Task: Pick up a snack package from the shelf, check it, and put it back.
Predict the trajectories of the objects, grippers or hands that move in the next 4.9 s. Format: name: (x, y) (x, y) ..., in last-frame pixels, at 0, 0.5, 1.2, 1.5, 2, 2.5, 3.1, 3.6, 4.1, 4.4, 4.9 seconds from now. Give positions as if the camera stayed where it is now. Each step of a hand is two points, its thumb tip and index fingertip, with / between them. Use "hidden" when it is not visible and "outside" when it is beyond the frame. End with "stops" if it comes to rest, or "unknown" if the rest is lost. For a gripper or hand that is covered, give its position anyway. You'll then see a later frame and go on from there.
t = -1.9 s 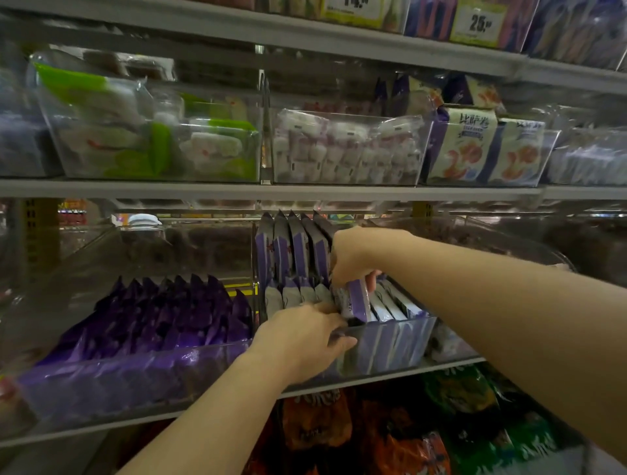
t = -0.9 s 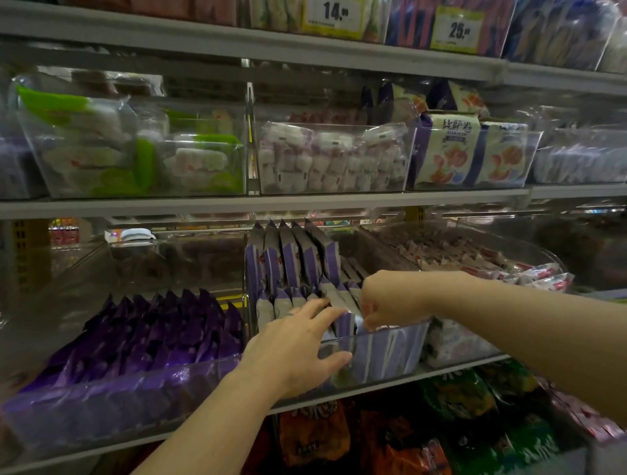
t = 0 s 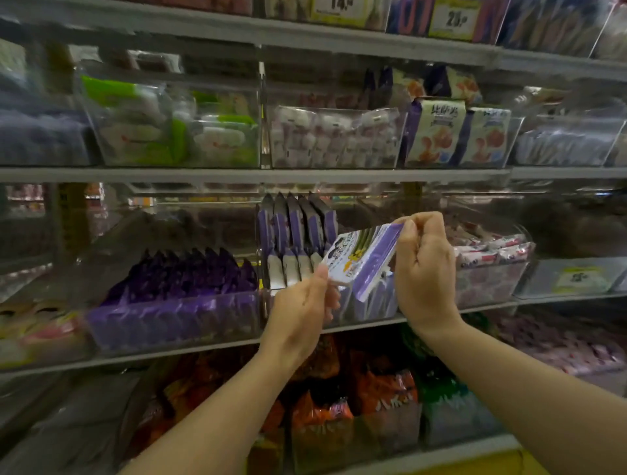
purple and white seaweed roll packet: (362, 257) (306, 401) outside outside outside outside outside outside (295, 457) outside (325, 468)
left hand: (322, 258)/(339, 302) (306, 408)/(298, 386) outside/(323, 457) (292, 463)/(309, 465) (268, 453)/(280, 451) outside/(314, 472) outside/(312, 452) outside/(292, 438) (283, 468)/(278, 423) outside/(292, 422) outside/(297, 446)
right hand: (409, 221)/(400, 232) (350, 373)/(335, 381) (354, 441)/(338, 434) (341, 469)/(327, 466) outside (344, 473)/outside outside/(327, 432) outside/(337, 416) outside/(337, 459) (338, 474)/(317, 467) outside/(327, 466)

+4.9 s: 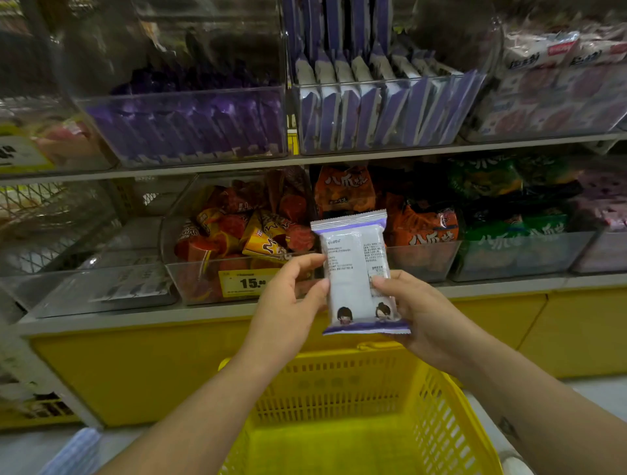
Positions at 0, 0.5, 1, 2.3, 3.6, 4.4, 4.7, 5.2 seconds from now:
purple and white seaweed roll packet: (358, 273) (353, 291) (354, 291) outside (398, 74) (412, 71) hidden hidden
purple and white seaweed roll packet: (414, 99) (414, 99) (414, 99) hidden hidden (432, 63) (423, 43) outside
left hand: (328, 280)/(329, 253) (356, 319)/(325, 248) (340, 284)/(350, 269) (420, 79)/(404, 85) (400, 94)/(384, 88) (398, 103)/(399, 74) (398, 103)/(400, 76) (401, 62)/(398, 58)
right hand: (371, 280)/(358, 276) (353, 297)/(355, 293) (356, 290)/(356, 284) outside (390, 76)/(395, 50) (420, 89)/(442, 85) (423, 30)/(438, 45) outside

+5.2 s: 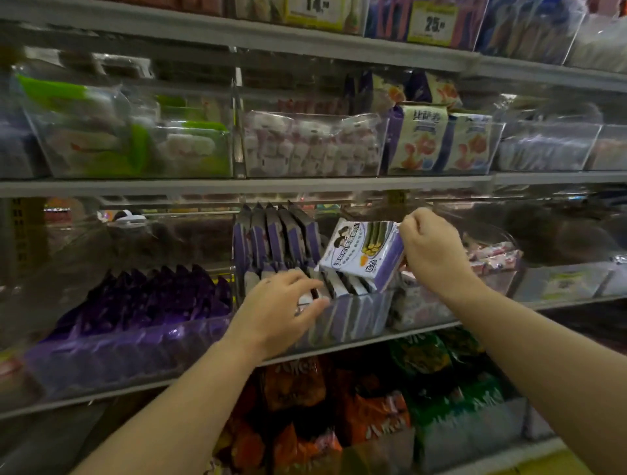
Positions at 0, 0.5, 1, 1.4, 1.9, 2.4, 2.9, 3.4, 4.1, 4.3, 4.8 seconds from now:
purple and white seaweed roll packet: (361, 252) (283, 409) outside outside outside outside outside outside outside outside outside
left hand: (327, 296)/(326, 283) (294, 419)/(282, 388) outside outside outside outside outside outside outside/(268, 472) outside/(252, 469) outside/(249, 474)
right hand: (409, 218)/(405, 238) (339, 401)/(317, 415) outside outside outside outside outside outside outside/(308, 463) outside outside

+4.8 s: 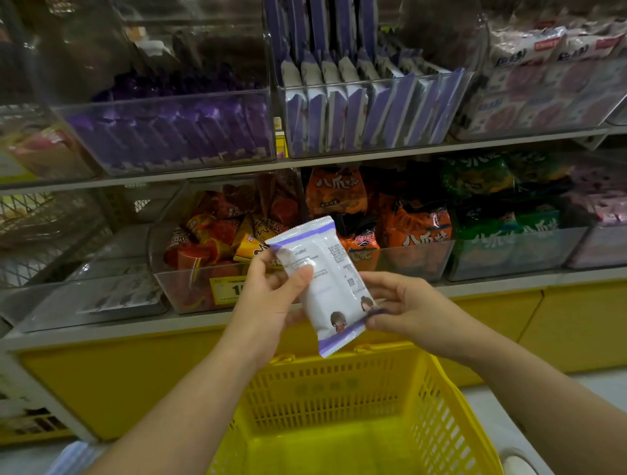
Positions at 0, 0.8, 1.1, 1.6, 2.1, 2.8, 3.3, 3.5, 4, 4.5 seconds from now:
purple and white seaweed roll packet: (325, 286) (335, 289) (341, 291) (332, 299) (334, 272) outside outside (430, 2) (401, 60) hidden
left hand: (312, 269)/(294, 246) (311, 279)/(308, 266) (345, 326)/(327, 257) (314, 290)/(327, 278) (337, 289)/(310, 231) outside (410, 32)/(424, 21) (397, 57)/(409, 53) (385, 69)/(396, 84) (396, 71)/(414, 65)
right hand: (362, 323)/(345, 275) (347, 290)/(326, 271) (344, 295)/(327, 273) (336, 304)/(317, 275) (363, 273)/(375, 225) outside outside outside (387, 58)/(392, 44) (425, 60)/(409, 77)

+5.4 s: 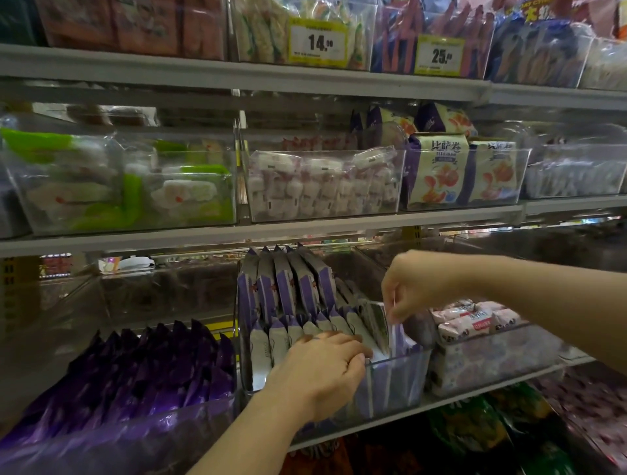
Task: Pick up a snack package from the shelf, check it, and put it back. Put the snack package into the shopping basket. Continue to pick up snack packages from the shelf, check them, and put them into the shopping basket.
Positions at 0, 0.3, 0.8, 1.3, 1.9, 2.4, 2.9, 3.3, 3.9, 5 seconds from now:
purple and white seaweed roll packet: (387, 331) (401, 310) (332, 411) outside outside outside outside outside hidden hidden
purple and white seaweed roll packet: (418, 388) (418, 388) (418, 388) (418, 388) (418, 388) hidden hidden hidden hidden (395, 340)
left hand: (361, 350)/(372, 347) (364, 350)/(372, 345) (339, 413)/(347, 390) outside outside outside outside outside outside (386, 370)/(390, 350)
right hand: (382, 319)/(388, 317) (388, 271)/(404, 277) outside outside outside outside outside outside outside (401, 343)/(403, 323)

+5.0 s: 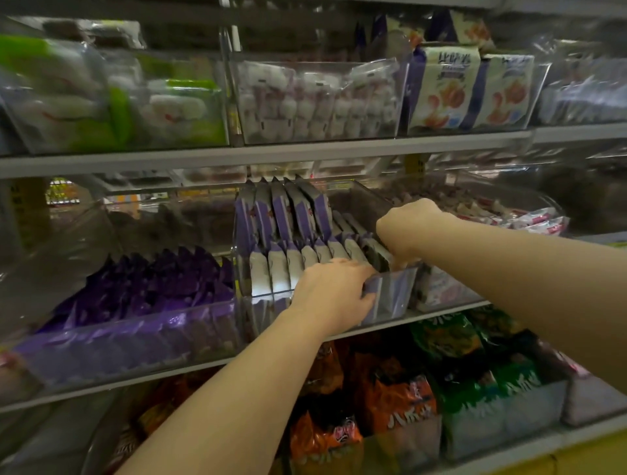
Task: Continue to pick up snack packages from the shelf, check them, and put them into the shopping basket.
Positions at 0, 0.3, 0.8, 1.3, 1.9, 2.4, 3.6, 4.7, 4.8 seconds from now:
purple and white seaweed roll packet: (384, 260) (385, 261) (408, 225) (334, 457) outside outside outside outside outside
left hand: (373, 285)/(379, 270) (374, 285)/(378, 267) (337, 237)/(346, 227) (294, 417)/(306, 412) outside outside outside outside/(299, 468) outside/(304, 463)
right hand: (390, 264)/(393, 246) (397, 243)/(392, 244) (423, 177)/(426, 185) (387, 409)/(381, 425) outside outside outside outside outside

